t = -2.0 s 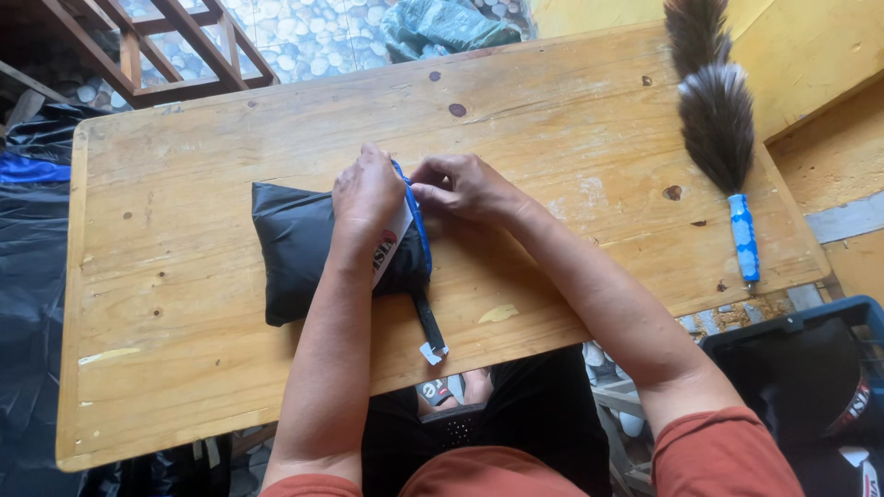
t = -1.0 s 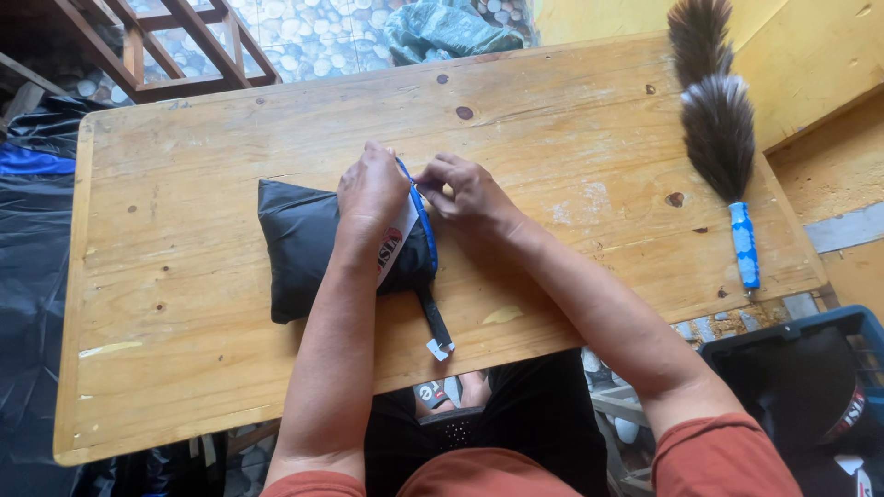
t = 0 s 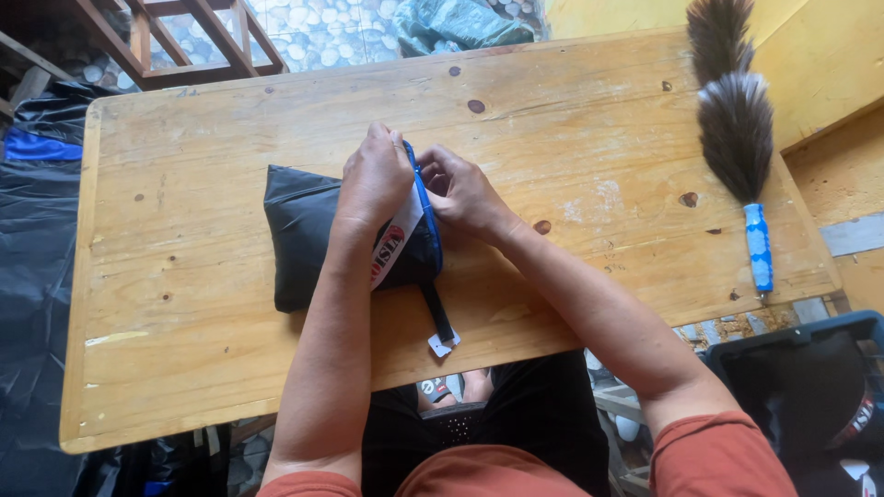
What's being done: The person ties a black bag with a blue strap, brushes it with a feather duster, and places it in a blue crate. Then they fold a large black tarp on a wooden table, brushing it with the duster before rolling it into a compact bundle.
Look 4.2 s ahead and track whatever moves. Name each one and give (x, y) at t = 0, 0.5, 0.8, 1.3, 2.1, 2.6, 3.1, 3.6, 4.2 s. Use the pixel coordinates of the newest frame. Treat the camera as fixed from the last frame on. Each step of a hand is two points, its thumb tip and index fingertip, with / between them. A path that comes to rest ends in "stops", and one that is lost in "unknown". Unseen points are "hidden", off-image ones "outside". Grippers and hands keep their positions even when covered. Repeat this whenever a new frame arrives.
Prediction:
black pouch with blue zipper: (345, 232) (345, 231) (352, 217) (363, 192) (361, 186) (362, 185) (359, 184) (366, 185) (356, 179)
left hand: (397, 140)/(397, 157) (396, 141)/(398, 157) (381, 116)/(393, 137) (361, 111)/(381, 113) (347, 108)/(378, 102) (348, 108)/(377, 104) (342, 107)/(371, 99) (359, 110)/(385, 101) (348, 121)/(364, 101)
right hand: (410, 196)/(411, 180) (432, 188)/(430, 191) (434, 181)/(421, 172) (418, 188)/(424, 175) (440, 182)/(435, 160) (436, 177)/(436, 160) (449, 164)/(442, 158) (422, 181)/(426, 157) (432, 181)/(419, 166)

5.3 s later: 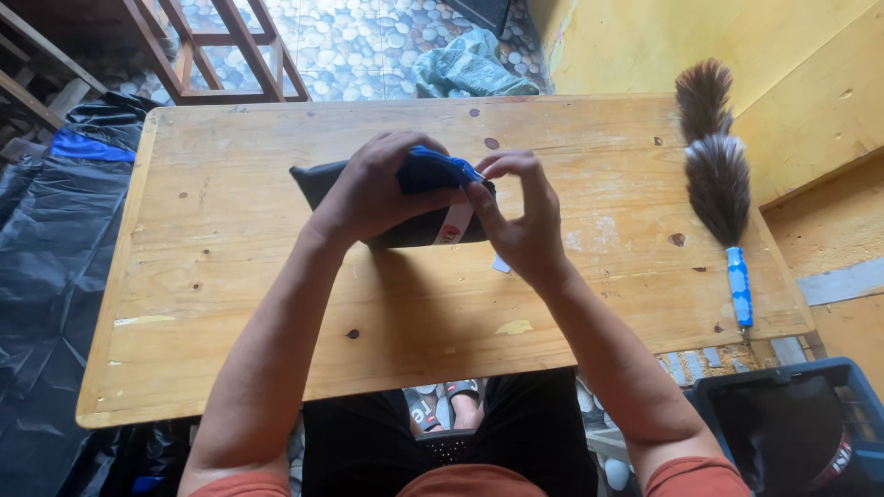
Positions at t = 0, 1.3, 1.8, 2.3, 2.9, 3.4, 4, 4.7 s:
black pouch with blue zipper: (407, 204) (414, 222) stops
left hand: (460, 208)/(451, 165) (461, 208)/(454, 185) (463, 193)/(460, 180) (461, 201)/(460, 175) (464, 215)/(452, 206) (461, 213)/(449, 205) (461, 212)/(456, 209) (485, 220)/(465, 169)
right hand: (472, 191)/(482, 180) (474, 217)/(473, 204) (467, 186)/(470, 194) (491, 180)/(490, 181) (492, 187)/(485, 189) (485, 192)/(477, 190) (492, 185)/(496, 182) (500, 175)/(508, 173)

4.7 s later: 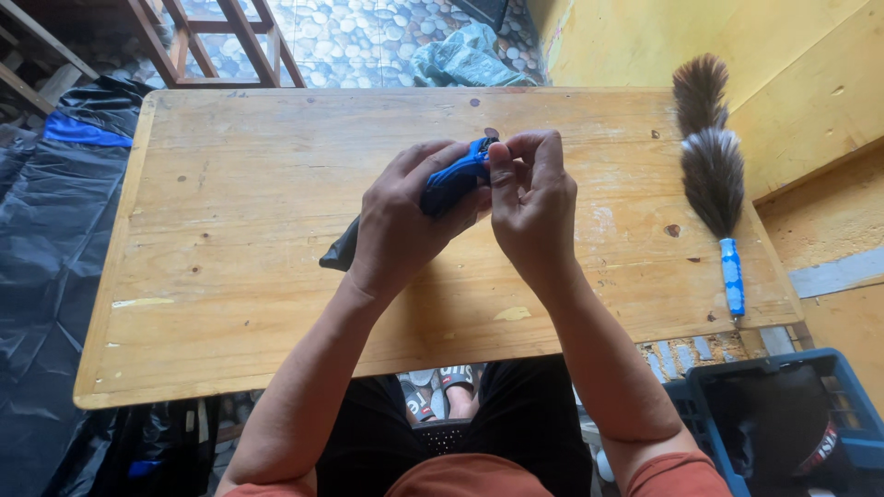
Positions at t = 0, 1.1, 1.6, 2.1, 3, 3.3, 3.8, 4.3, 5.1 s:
black pouch with blue zipper: (417, 204) (416, 206) (418, 208) (417, 208) (417, 218) (418, 221) (426, 222) (425, 226) (423, 236)
left hand: (486, 202)/(468, 151) (469, 194)/(469, 165) (476, 195)/(476, 172) (470, 188)/(474, 169) (442, 191)/(439, 175) (447, 197)/(445, 182) (462, 201)/(459, 177) (462, 198)/(457, 173) (465, 213)/(462, 191)
right hand: (502, 157)/(510, 156) (498, 169)/(500, 173) (498, 164)/(503, 166) (508, 163)/(514, 166) (471, 210)/(477, 192) (475, 212)/(477, 206) (483, 210)/(484, 202) (485, 215)/(492, 196) (491, 227)/(503, 218)

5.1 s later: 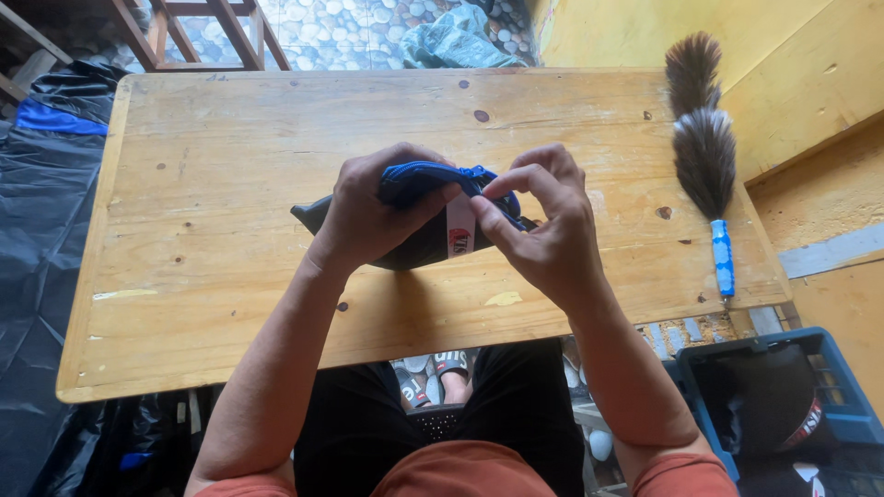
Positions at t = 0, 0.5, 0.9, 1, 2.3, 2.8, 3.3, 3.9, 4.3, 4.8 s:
left hand: (454, 197)/(450, 174) (465, 207)/(464, 187) (465, 208)/(464, 185) (463, 207)/(464, 184) (471, 215)/(472, 191) (469, 218)/(473, 193) (473, 217)/(474, 193) (465, 211)/(466, 184) stops
right hand: (480, 211)/(493, 201) (505, 213)/(498, 206) (510, 216)/(508, 211) (511, 213)/(508, 206) (503, 218)/(498, 220) (503, 235)/(512, 235) (522, 235)/(517, 237) (537, 234)/(527, 255) (515, 235)/(499, 225) (525, 270)/(528, 273)

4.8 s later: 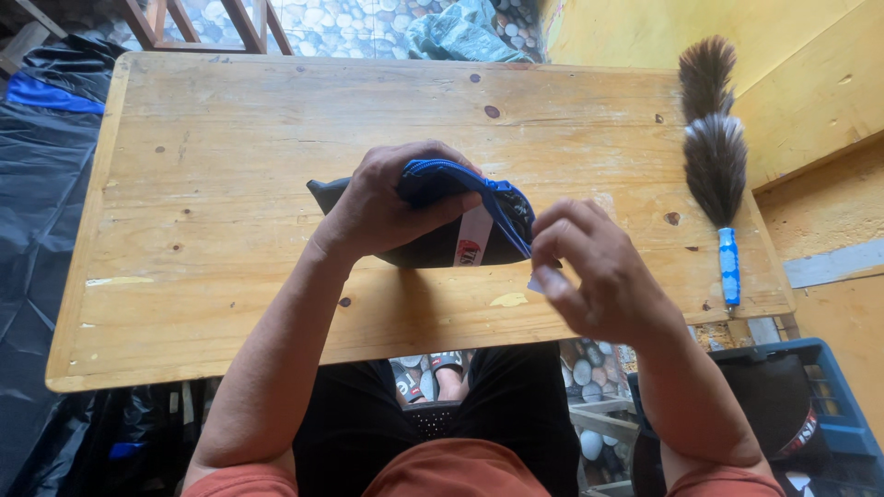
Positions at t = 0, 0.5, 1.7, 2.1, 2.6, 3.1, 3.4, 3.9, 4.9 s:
black pouch with blue zipper: (420, 221) (419, 220) (421, 223) (415, 227) (415, 226) (418, 227) (419, 225) (428, 225) (437, 198)
left hand: (477, 206)/(478, 183) (475, 203)/(477, 178) (474, 212)/(474, 191) (481, 222)/(486, 201) (477, 221)/(482, 198) (476, 215)/(478, 192) (480, 212)/(484, 188) (492, 205)/(493, 182) (496, 228)/(504, 195)
right hand: (538, 272)/(540, 274) (595, 261)/(585, 264) (517, 223)/(511, 199) (487, 240)/(485, 203) (509, 208)/(491, 201) (522, 214)/(502, 215) (520, 223)/(510, 219) (490, 234)/(497, 226) (486, 218)/(481, 215)

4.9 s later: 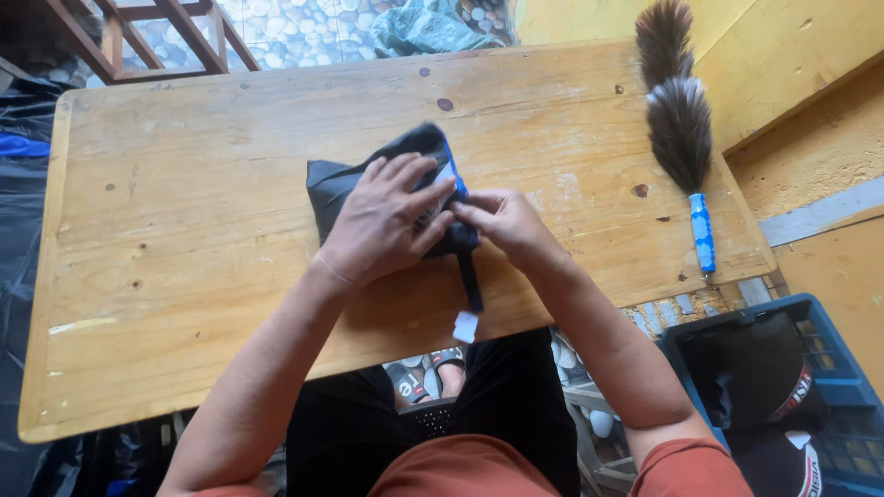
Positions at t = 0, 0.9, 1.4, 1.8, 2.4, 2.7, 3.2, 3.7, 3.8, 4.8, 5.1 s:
left hand: (451, 226)/(456, 192) (455, 239)/(458, 213) (454, 245)/(459, 211) stops
right hand: (445, 216)/(442, 213) (464, 216)/(462, 203) (470, 221)/(473, 217) (464, 205)/(471, 204) (468, 227)/(476, 224) (478, 250)/(482, 250) (472, 254)/(475, 242) (463, 252)/(467, 238) (468, 252)/(470, 240) (474, 242)/(477, 239) (476, 251)/(481, 250)

